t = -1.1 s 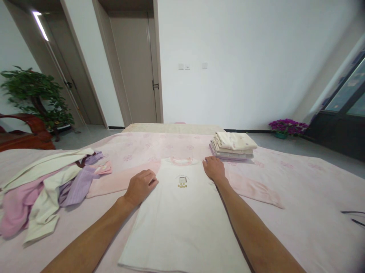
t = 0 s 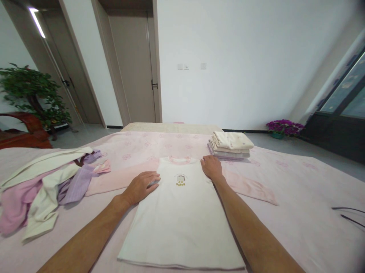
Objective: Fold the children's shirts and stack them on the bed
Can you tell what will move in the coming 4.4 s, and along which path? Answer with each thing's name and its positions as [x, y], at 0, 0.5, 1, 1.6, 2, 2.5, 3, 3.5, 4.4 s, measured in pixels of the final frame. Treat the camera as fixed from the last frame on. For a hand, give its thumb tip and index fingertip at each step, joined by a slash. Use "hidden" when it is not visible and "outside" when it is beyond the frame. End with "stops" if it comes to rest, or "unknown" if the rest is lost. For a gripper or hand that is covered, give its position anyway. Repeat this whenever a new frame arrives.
left hand: [158, 185]/[161, 181] [171, 204]/[174, 189] [154, 255]/[169, 231] [141, 254]/[144, 262] [140, 249]/[137, 265] [142, 244]/[137, 258] stops
right hand: [203, 160]/[205, 160] [184, 182]/[184, 170] [184, 262]/[174, 227] [193, 239]/[190, 212] [196, 236]/[191, 212] [195, 236]/[192, 212] unknown

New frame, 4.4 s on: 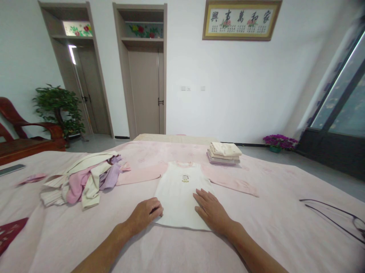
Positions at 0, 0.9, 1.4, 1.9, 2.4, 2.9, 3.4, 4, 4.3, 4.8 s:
left hand: [162, 208]/[160, 217] [162, 208]/[159, 217] [162, 208]/[160, 217] [162, 207]/[160, 217] [162, 207]/[160, 216] [162, 207]/[160, 216] [150, 190]/[152, 190] [124, 179]/[122, 177] [125, 177]/[120, 175] [126, 175]/[122, 175]

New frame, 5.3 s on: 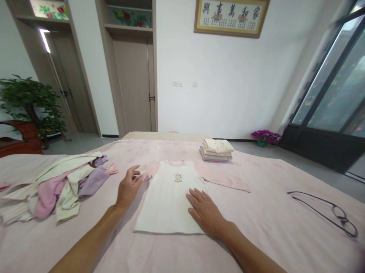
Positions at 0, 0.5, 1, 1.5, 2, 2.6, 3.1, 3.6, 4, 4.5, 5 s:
left hand: [141, 177]/[138, 167] [157, 200]/[158, 185] [157, 192]/[162, 182] [166, 208]/[173, 194] [166, 210]/[171, 194] [159, 207]/[166, 193] [157, 208]/[165, 195] [155, 209]/[162, 194] [155, 201]/[158, 200] [151, 187]/[153, 187] [156, 192]/[159, 188]

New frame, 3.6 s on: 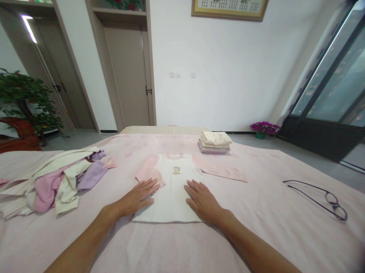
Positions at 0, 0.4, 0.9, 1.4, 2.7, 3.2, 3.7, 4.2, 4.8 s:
left hand: [153, 201]/[160, 186] [153, 193]/[156, 192] [149, 180]/[151, 180] [153, 184]/[157, 181] [170, 196]/[170, 196] [163, 158]/[161, 157] [163, 161]/[165, 155] [163, 159]/[165, 155] [164, 158]/[164, 154]

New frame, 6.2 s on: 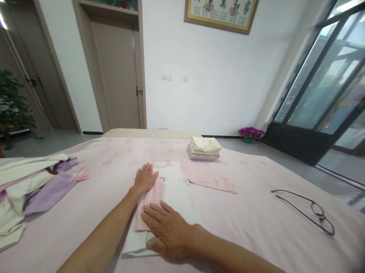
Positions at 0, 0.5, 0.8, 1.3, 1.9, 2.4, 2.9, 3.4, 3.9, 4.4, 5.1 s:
left hand: [157, 172]/[152, 166] [155, 176]/[155, 172] [156, 191]/[151, 180] [155, 198]/[151, 185] [156, 213]/[157, 196] [166, 192]/[165, 178] [154, 177]/[155, 173] [141, 167]/[143, 162] [132, 162]/[135, 156] [136, 160]/[139, 154] [177, 188]/[179, 188]
right hand: [147, 248]/[142, 215] [147, 264]/[143, 223] [149, 259]/[141, 239] [159, 230]/[158, 238] [227, 180]/[226, 177] [197, 164]/[199, 166] [186, 183]/[186, 173] [185, 200]/[184, 187] [169, 199]/[167, 187] [168, 206]/[166, 193] [181, 164]/[179, 164]

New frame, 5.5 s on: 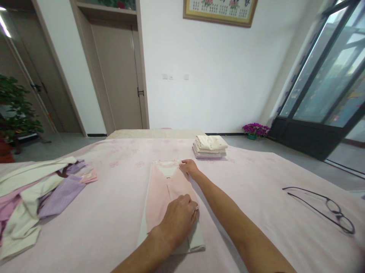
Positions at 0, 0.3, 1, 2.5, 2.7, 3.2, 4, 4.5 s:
left hand: [194, 208]/[197, 212] [196, 218]/[196, 221] [188, 261]/[196, 229] [165, 229]/[171, 218] [164, 229]/[172, 218] [165, 229]/[172, 218] [163, 227]/[170, 220] [168, 185]/[168, 177]
right hand: [178, 166]/[179, 166] [182, 164]/[182, 161] [194, 178]/[192, 171] [194, 187]/[192, 180] [194, 187]/[192, 180] [178, 184]/[172, 182] [174, 178]/[170, 175] [184, 162]/[184, 159]

